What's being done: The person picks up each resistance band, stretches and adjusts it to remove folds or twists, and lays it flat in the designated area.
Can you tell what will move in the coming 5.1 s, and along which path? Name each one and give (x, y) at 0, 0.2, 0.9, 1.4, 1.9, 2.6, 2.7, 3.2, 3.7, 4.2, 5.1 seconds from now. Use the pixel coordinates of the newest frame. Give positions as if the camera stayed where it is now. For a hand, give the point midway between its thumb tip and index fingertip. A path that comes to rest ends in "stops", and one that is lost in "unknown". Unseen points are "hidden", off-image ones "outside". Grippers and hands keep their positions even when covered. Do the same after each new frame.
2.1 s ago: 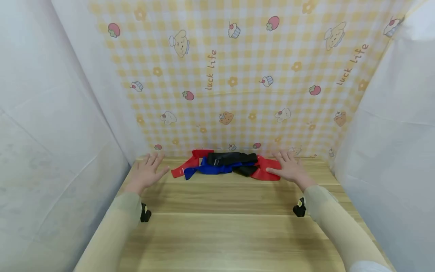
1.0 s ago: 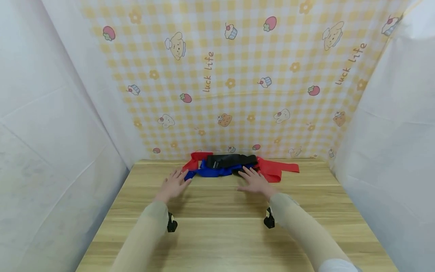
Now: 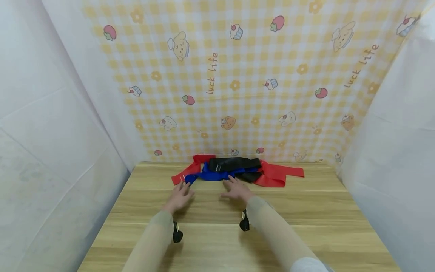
blue resistance band: (211, 177) (211, 177) (212, 178) (210, 188) (219, 191) (223, 198) (223, 198) (221, 198) (221, 200) (222, 197) (226, 210)
left hand: (188, 187) (189, 187) (189, 185) (188, 185) (189, 189) (191, 204) (191, 205) (188, 207) stops
right hand: (219, 189) (218, 189) (221, 184) (223, 182) (238, 186) (245, 199) (243, 200) (241, 205) (245, 200) (247, 200) (257, 202)

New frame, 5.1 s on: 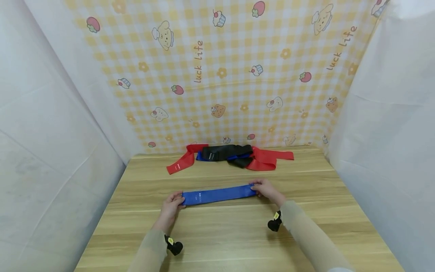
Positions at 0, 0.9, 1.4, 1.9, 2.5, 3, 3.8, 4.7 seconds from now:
blue resistance band: (218, 195) (218, 197) (218, 197) (219, 193) (218, 193) (219, 194) (216, 195) (207, 192)
left hand: (180, 197) (181, 196) (180, 197) (182, 198) (189, 206) (194, 219) (198, 227) (195, 228)
right hand: (249, 187) (249, 190) (250, 192) (250, 181) (246, 170) (241, 163) (232, 160) (217, 155)

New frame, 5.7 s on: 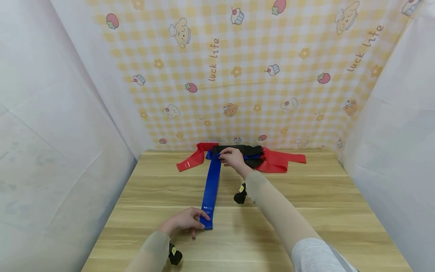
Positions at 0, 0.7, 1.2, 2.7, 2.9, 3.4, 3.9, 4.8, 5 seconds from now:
left hand: (204, 226) (203, 225) (203, 225) (202, 226) (202, 227) (202, 221) (205, 210) (206, 203) (209, 195)
right hand: (218, 155) (213, 160) (212, 170) (206, 188) (206, 188) (212, 174) (220, 166) (223, 162) (225, 162)

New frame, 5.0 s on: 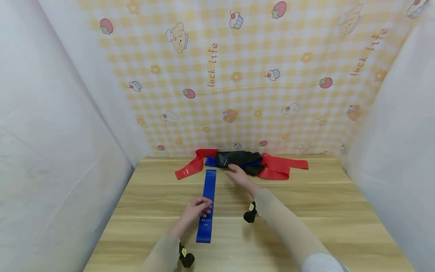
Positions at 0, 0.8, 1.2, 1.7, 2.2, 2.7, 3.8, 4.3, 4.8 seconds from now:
black resistance band: (239, 158) (240, 162) (240, 163) (239, 164) (234, 166) (235, 176) (238, 188) (235, 176) (249, 174)
left hand: (208, 204) (223, 177) (224, 181) (226, 180) (222, 184) (221, 193) (218, 210) (216, 197) (231, 191)
right hand: (224, 169) (224, 185) (224, 192) (232, 181) (230, 169) (232, 167) (238, 173) (238, 159) (253, 154)

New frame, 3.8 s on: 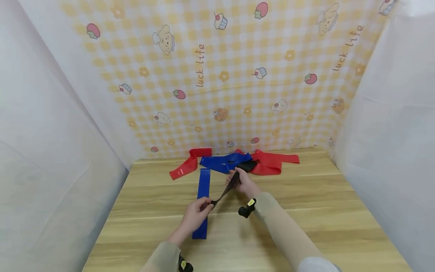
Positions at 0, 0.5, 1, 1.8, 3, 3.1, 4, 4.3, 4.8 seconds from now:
black resistance band: (230, 184) (228, 173) (241, 171) (249, 176) (248, 205) (248, 206) (246, 210) stops
left hand: (211, 206) (209, 194) (223, 187) (225, 199) (221, 237) (221, 238) (222, 244) (222, 242) (220, 235)
right hand: (230, 170) (230, 156) (245, 151) (258, 156) (256, 188) (257, 188) (265, 184) stops

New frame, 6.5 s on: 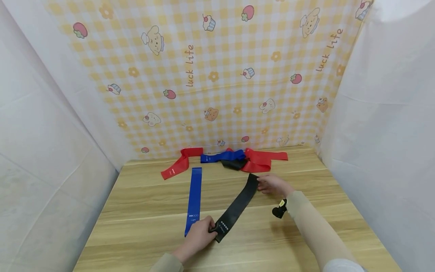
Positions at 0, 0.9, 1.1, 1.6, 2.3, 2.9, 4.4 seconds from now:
black resistance band: (237, 207) (232, 202) (230, 200) (225, 197) (220, 195) (215, 196) (211, 197)
right hand: (256, 181) (249, 172) (246, 169) (240, 164) (231, 161) (224, 160) (214, 164)

